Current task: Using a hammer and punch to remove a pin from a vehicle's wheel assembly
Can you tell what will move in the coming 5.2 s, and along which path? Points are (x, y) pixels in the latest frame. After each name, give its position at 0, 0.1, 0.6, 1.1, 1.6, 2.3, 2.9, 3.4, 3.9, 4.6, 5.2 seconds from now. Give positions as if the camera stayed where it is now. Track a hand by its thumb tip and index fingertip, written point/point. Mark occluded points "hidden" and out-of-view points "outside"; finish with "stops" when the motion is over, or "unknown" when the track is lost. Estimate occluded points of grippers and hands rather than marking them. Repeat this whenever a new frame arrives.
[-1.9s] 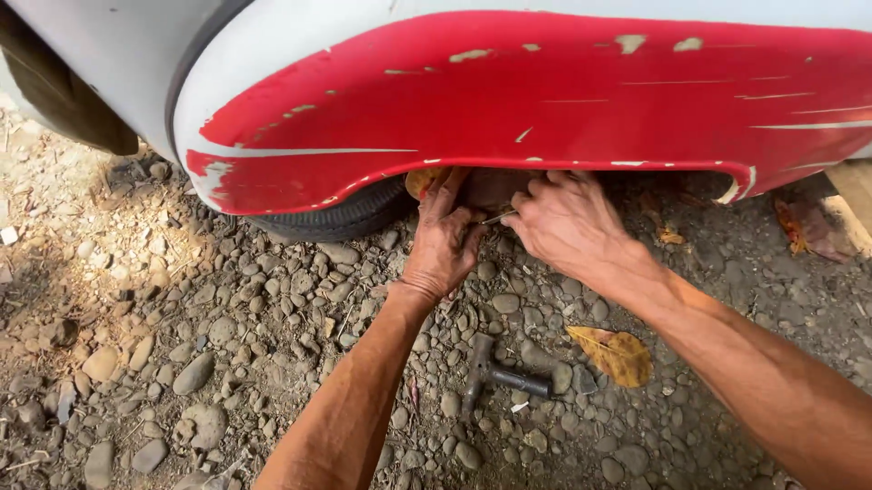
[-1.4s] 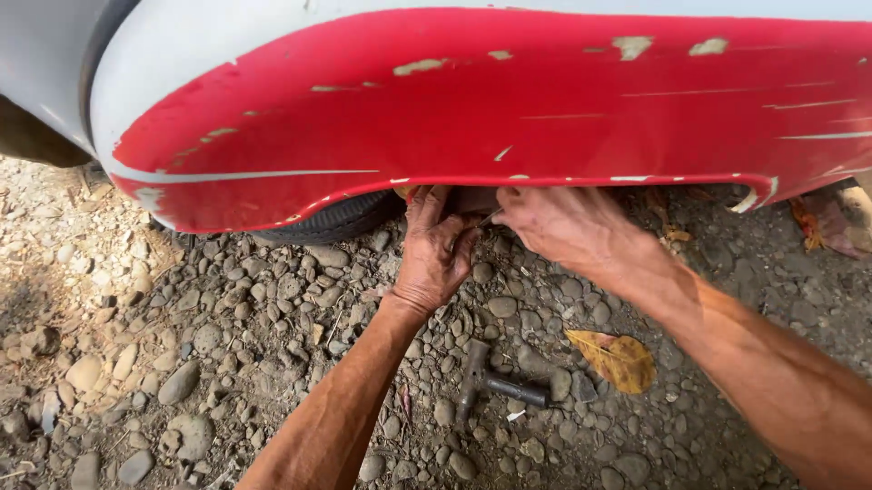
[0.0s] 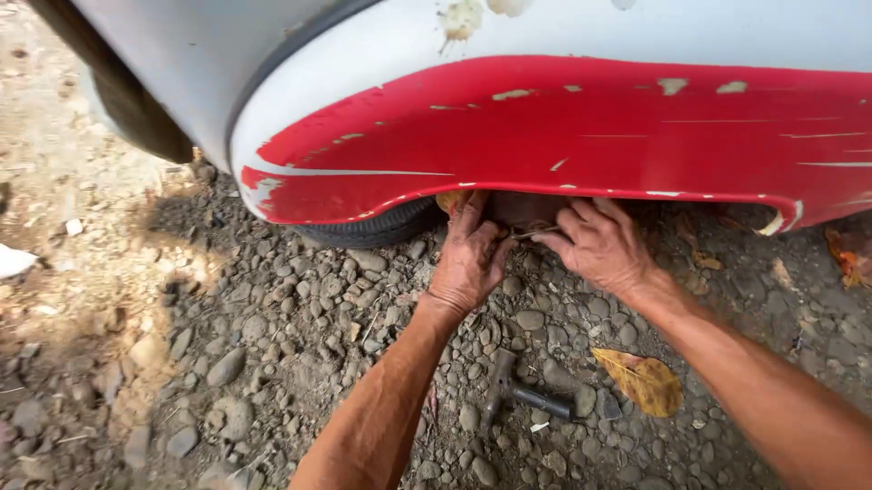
thin metal punch rod: (531, 234) (522, 235) (514, 239) (517, 235) (519, 232) (520, 237) (520, 241) (531, 244) (512, 246) (526, 244) (540, 252)
left hand: (512, 240)/(499, 236) (510, 242)/(499, 237) (507, 245)/(498, 232) (503, 239)/(506, 227) (516, 255)/(505, 235) (508, 248)/(513, 231) (510, 247)/(505, 244) (514, 249)/(512, 238) (514, 249)/(510, 242) (514, 248)/(514, 240) (519, 257)/(509, 233)
right hand: (535, 234)/(560, 222) (534, 240)/(559, 232) (537, 239)/(551, 234) (513, 203)/(524, 218) (576, 189)/(570, 181) (488, 232)/(485, 229) (551, 236)/(548, 230) (539, 251)/(563, 248) (538, 231)/(541, 234) (539, 249)/(556, 247) (557, 257)/(568, 261)

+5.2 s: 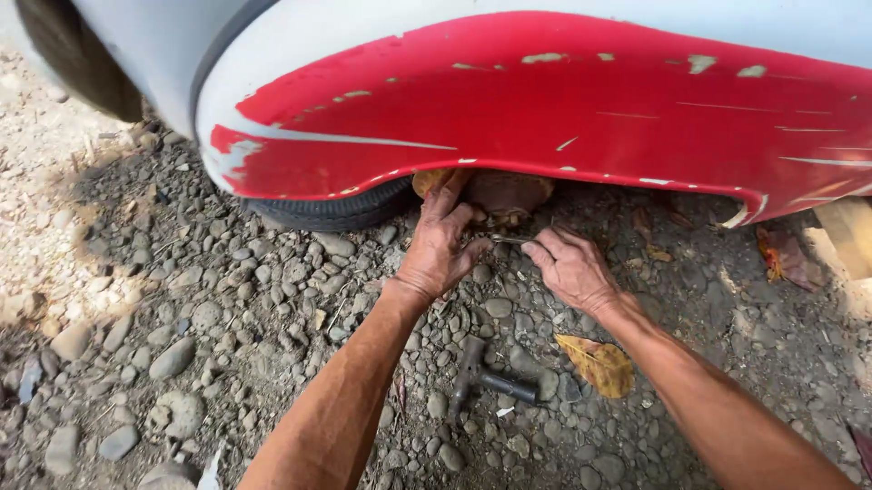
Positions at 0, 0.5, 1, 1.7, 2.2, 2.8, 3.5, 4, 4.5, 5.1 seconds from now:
thin metal punch rod: (511, 240) (505, 228) (510, 221) (502, 234) (509, 222) (508, 221) (509, 228) (499, 217) (503, 235) (507, 251)
left hand: (490, 244)/(481, 219) (496, 238)/(484, 228) (490, 233)/(483, 232) (493, 232)/(490, 229) (486, 229)/(487, 217) (494, 225)/(492, 219) (489, 229)/(491, 218) (486, 229)/(485, 224) (491, 235)/(495, 223) (485, 262)/(489, 263)
right hand: (528, 245)/(538, 250) (523, 228)/(540, 224) (570, 206)/(524, 197) (506, 240)/(513, 243) (524, 227)/(541, 222) (514, 232)/(529, 226) (529, 224)/(545, 220) (532, 219)/(526, 192) (510, 241)/(517, 243) (524, 256)/(536, 264)

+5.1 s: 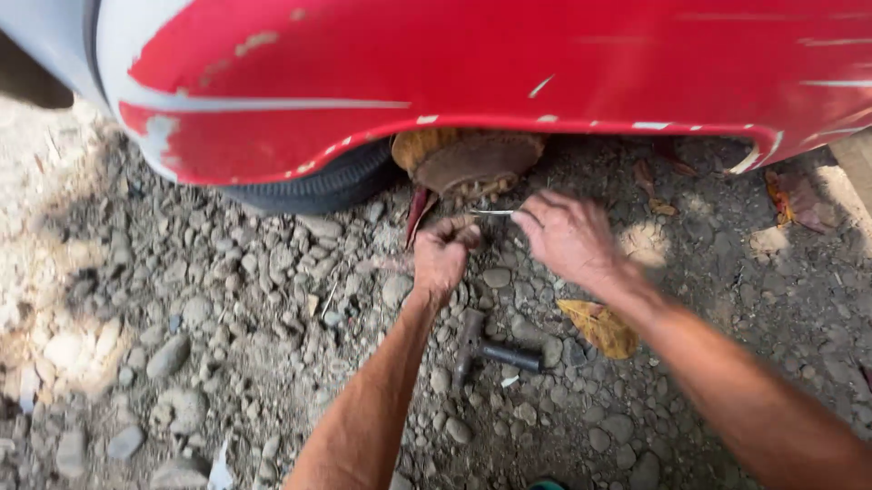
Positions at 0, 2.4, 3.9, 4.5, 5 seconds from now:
thin metal punch rod: (499, 212) (492, 205) (500, 206) (500, 192) (525, 190)
left hand: (474, 226)/(478, 226) (480, 218)/(456, 134) (484, 214)/(453, 119) (492, 206)/(453, 124) (488, 205)/(458, 126)
right hand: (516, 216)/(530, 224) (514, 203)/(526, 193) (512, 206)/(528, 192) (515, 198)/(523, 185) (505, 363)/(506, 349)

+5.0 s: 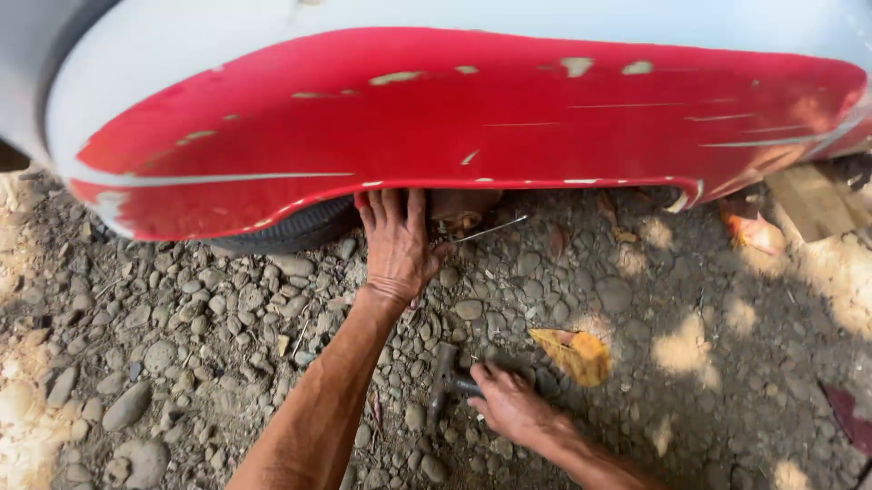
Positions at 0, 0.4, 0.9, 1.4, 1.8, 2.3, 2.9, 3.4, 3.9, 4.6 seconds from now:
hammer with black handle: (463, 385) (520, 312) (562, 218) (537, 219) (539, 232) (552, 243) (504, 251) (432, 365) stops
thin metal punch rod: (488, 230) (490, 228) (491, 225) (485, 232) (476, 228) hidden hidden hidden (469, 239) (488, 226)
left hand: (454, 244)/(418, 171) (447, 244)/(445, 168) (449, 246)/(444, 168) (449, 247)/(440, 170) stops
right hand: (478, 398)/(478, 383) (510, 332)/(511, 330) (551, 222)/(534, 244) (537, 227)/(529, 259) (540, 239)/(523, 266) (542, 234)/(520, 262) (503, 240)/(494, 276) (461, 264)/(469, 239) (488, 248)/(488, 239) (429, 386)/(443, 356)

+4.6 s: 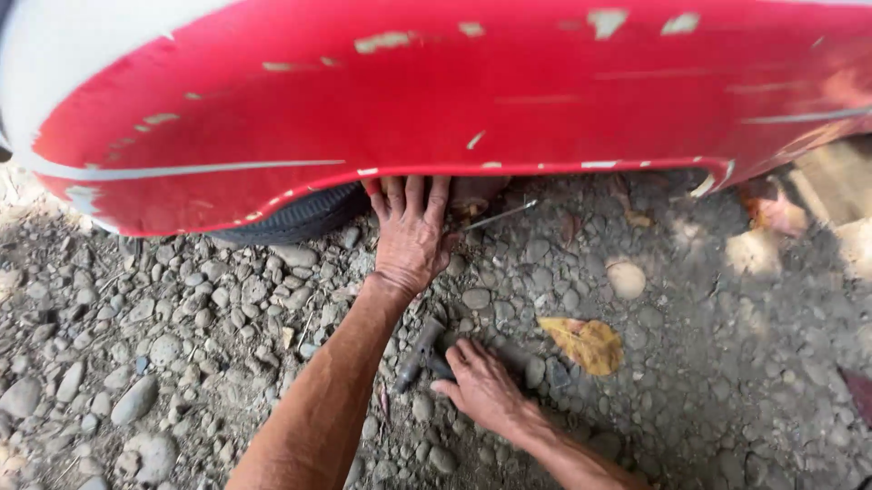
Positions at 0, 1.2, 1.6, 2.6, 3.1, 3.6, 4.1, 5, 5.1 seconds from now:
hammer with black handle: (436, 359) (536, 210) (571, 211) (512, 236) (451, 350) stops
thin metal punch rod: (497, 216) (482, 218) (488, 221) hidden hidden hidden (479, 232) (495, 217) (499, 213)
right hand: (439, 378)/(452, 348) (542, 220)/(528, 246) (570, 214)/(549, 244) (510, 239)/(499, 276) (470, 253)/(473, 229) (492, 232)/(490, 222) (517, 241)/(499, 216) (467, 322)/(486, 315) (450, 379)/(468, 342)

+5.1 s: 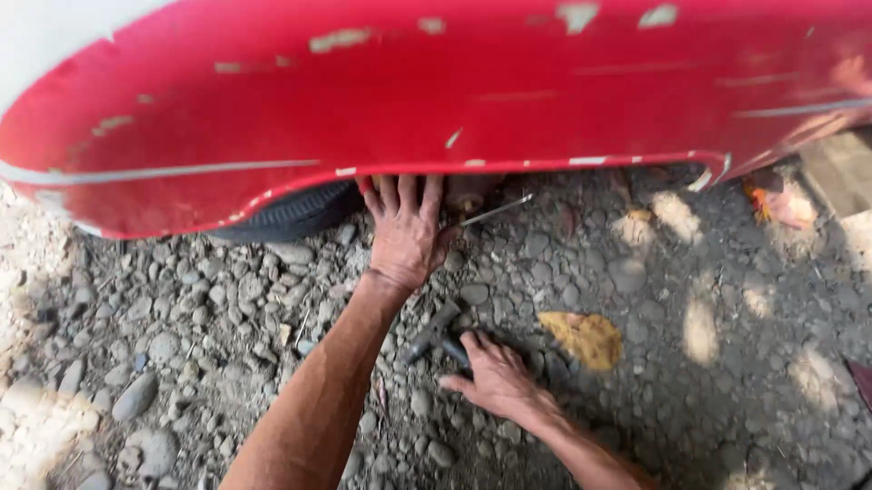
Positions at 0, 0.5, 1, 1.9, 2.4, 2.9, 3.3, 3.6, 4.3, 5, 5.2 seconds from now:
hammer with black handle: (448, 344) (500, 319) (556, 211) (518, 231) (507, 236) (484, 258) (408, 369) stops
thin metal punch rod: (495, 211) (492, 215) (490, 212) hidden hidden hidden hidden (461, 230) (474, 234) (467, 230) (464, 230)
right hand: (448, 380)/(467, 342) (487, 333)/(489, 326) (540, 228)/(530, 242) (526, 223)/(507, 262) (531, 236)/(506, 265) (488, 254)/(473, 283) (426, 330)/(440, 347) (453, 237)/(460, 219) (488, 235)/(493, 225) (546, 186)/(512, 201) (481, 230)/(482, 213)

